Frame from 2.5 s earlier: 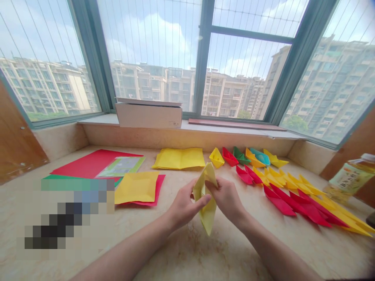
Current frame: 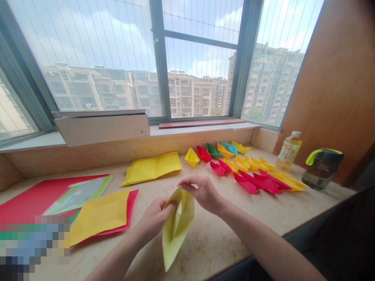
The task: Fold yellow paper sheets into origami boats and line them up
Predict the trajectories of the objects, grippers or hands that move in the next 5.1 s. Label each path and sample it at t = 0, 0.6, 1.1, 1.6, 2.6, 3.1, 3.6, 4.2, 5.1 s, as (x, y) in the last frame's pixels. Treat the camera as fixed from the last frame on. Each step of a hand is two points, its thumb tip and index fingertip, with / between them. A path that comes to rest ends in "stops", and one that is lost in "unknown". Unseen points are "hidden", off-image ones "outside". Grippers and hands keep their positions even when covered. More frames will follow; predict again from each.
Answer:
pale yellow origami boat: (178, 222) (179, 197) (172, 186) (183, 186) (179, 188) (181, 185) (182, 187) (167, 198) (177, 200)
left hand: (181, 202)/(180, 211) (176, 196)/(180, 200) (174, 194)/(173, 185) (178, 199)/(180, 183) (175, 196)/(177, 196) (175, 194)/(180, 191) (184, 202)/(181, 193) (162, 189)/(167, 191) (175, 195)/(179, 197)
right hand: (182, 185)/(178, 186) (193, 172)/(188, 167) (181, 190)/(175, 184) (183, 185)/(180, 180) (181, 191)/(182, 192) (180, 190)/(185, 196) (182, 191)/(186, 198) (181, 192)/(174, 186) unknown

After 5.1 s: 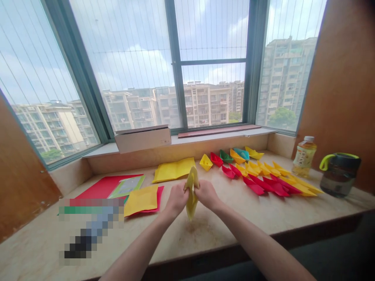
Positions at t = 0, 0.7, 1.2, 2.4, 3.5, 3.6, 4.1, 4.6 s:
pale yellow origami boat: (192, 191) (199, 194) (191, 198) (185, 177) (185, 180) (185, 181) (186, 184) (188, 185)
left hand: (190, 188)/(194, 190) (197, 188)/(199, 188) (193, 199)/(184, 184) (186, 184)/(188, 179) (189, 183)/(175, 170) (188, 182)/(179, 172) (188, 182)/(186, 177) (188, 183)/(186, 178)

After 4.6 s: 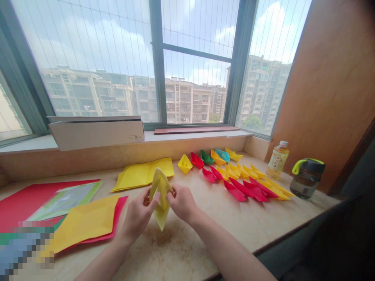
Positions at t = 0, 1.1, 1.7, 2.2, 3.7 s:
pale yellow origami boat: (161, 196) (147, 189) (144, 202) (142, 208) (148, 194)
left hand: (159, 195)/(158, 187) (158, 199)/(162, 186) (146, 197)/(155, 186) (123, 186)/(133, 178) (148, 196)/(156, 191)
right hand: (168, 194)/(165, 197) (159, 201)/(156, 184) (155, 202)/(156, 209) (151, 208)/(154, 221) (161, 191)/(155, 211)

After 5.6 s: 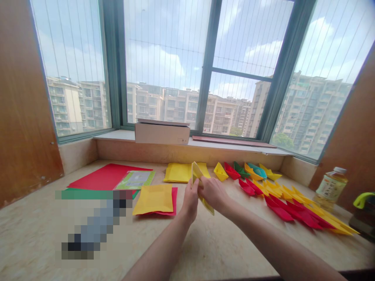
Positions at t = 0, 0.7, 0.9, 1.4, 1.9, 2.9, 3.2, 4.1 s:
pale yellow origami boat: (201, 183) (202, 180) (204, 193) (203, 182) (211, 189) (211, 190) (209, 193) (207, 185)
left hand: (199, 178)/(201, 175) (203, 183)/(205, 181) (210, 189)/(208, 182) (208, 183)/(201, 174) (216, 188)/(212, 182) (210, 187)/(211, 184) (208, 189)/(210, 190) (206, 186)/(206, 184)
right hand: (199, 185)/(201, 188) (201, 193)/(198, 195) (203, 200)/(199, 197) (207, 191)/(200, 186) (211, 187)/(209, 190) (214, 186)/(213, 193) (212, 188)/(211, 195) (216, 182)/(215, 175)

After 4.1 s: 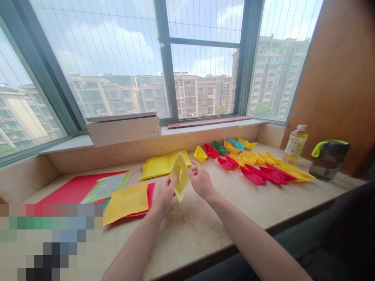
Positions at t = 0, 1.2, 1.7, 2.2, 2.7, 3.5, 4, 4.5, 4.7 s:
pale yellow origami boat: (180, 176) (190, 162) (192, 162) (189, 156) stops
right hand: (190, 170)/(190, 163) (191, 173)/(189, 174) (192, 171)/(192, 173) (189, 163)/(188, 164) (196, 155)/(198, 153) (204, 158)/(202, 158) (201, 158)/(202, 153) unknown

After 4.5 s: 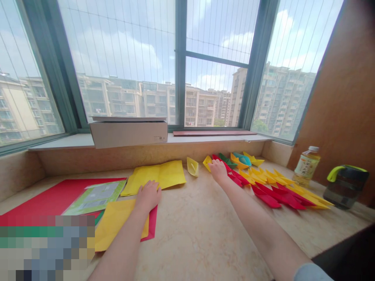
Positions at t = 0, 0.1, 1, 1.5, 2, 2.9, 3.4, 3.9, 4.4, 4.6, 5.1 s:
pale yellow origami boat: (193, 166) (193, 166) (193, 166) (193, 163) (196, 162) (201, 161) stops
golden yellow paper sheet: (112, 222) (112, 222) (112, 222) (112, 222) (112, 222) (112, 222) (112, 222) (112, 222) (127, 214) (132, 211) (146, 200)
left hand: (159, 188)/(159, 184) (159, 187)/(159, 184) (190, 180)/(186, 174) (201, 171)/(197, 171) unknown

